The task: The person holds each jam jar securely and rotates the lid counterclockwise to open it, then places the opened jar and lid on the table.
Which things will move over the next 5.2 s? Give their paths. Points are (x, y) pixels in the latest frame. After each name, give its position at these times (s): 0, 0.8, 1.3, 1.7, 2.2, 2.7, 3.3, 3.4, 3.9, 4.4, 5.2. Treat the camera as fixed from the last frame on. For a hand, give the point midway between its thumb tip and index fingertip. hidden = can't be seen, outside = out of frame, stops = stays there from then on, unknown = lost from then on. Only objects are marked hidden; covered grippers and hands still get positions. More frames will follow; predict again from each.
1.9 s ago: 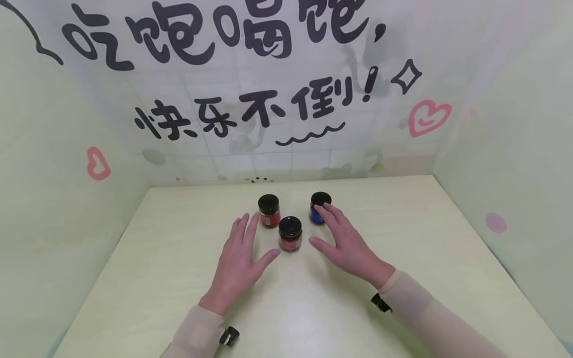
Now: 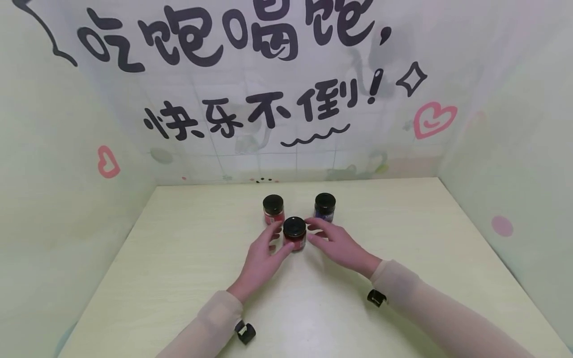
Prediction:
glass jam jar with pink label: (295, 239) (295, 239) (295, 239) (296, 238) (295, 234) (294, 232) (293, 231) (292, 231) (291, 235) (293, 241) (300, 251)
black jar lid with white underside: (295, 227) (295, 226) (295, 225) (296, 225) (297, 219) (296, 217) (297, 218) (297, 219) (300, 223) (304, 229) (312, 241)
left hand: (280, 231) (283, 230) (283, 229) (287, 229) (285, 227) (285, 226) (285, 225) (284, 226) (284, 229) (289, 237) (297, 249)

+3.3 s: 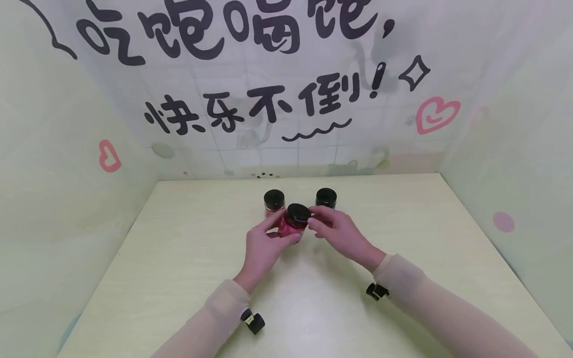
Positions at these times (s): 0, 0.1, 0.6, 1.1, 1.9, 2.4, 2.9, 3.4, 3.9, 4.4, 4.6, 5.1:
glass jam jar with pink label: (294, 226) (293, 226) (292, 230) (295, 236) (301, 246) (302, 248) (303, 249) (302, 249) (300, 251) (299, 253) stops
black jar lid with white underside: (298, 213) (298, 214) (301, 218) (305, 225) (313, 236) (316, 238) (316, 240) (316, 239) (315, 240) (313, 242) stops
left hand: (286, 221) (285, 221) (285, 224) (290, 232) (298, 244) (299, 247) (300, 245) (301, 247) (300, 250) stops
right hand: (299, 216) (299, 215) (299, 215) (301, 218) (298, 231) (299, 237) (300, 238) (300, 237) (298, 241) (295, 246) stops

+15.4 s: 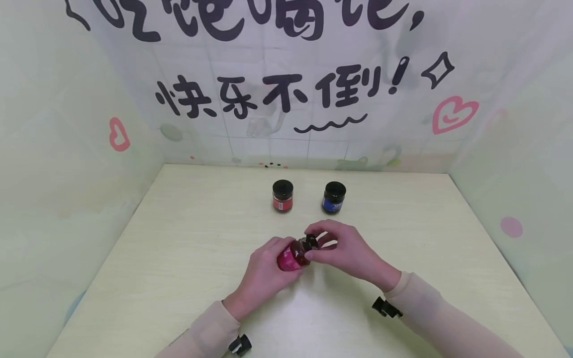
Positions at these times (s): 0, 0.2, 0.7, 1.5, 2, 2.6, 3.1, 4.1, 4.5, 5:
glass jam jar with pink label: (293, 256) (292, 254) (284, 244) (269, 236) (253, 227) (231, 222) (222, 218) (212, 210) stops
black jar lid with white underside: (311, 244) (314, 241) (322, 238) (343, 241) (354, 245) (369, 245) (385, 241) (422, 240) (431, 240) (432, 240)
left hand: (293, 256) (290, 254) (281, 243) (266, 236) (250, 228) (230, 222) (219, 218) (208, 208) stops
right hand: (298, 245) (300, 243) (310, 239) (331, 242) (346, 244) (364, 248) (381, 246) (409, 238) (417, 242) (418, 243)

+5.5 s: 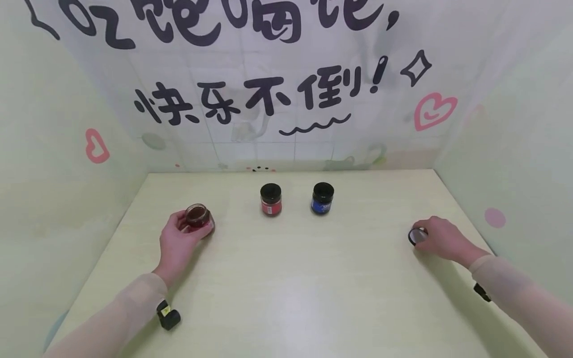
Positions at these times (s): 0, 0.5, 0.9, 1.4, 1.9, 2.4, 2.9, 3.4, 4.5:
left hand: (193, 218) (191, 209) (195, 192) (208, 185) (228, 191) (248, 194) (255, 195) (260, 196) (265, 200)
right hand: (406, 240) (405, 231) (397, 218) (388, 204) (372, 200) (362, 195) (345, 191) (330, 192) (309, 199)

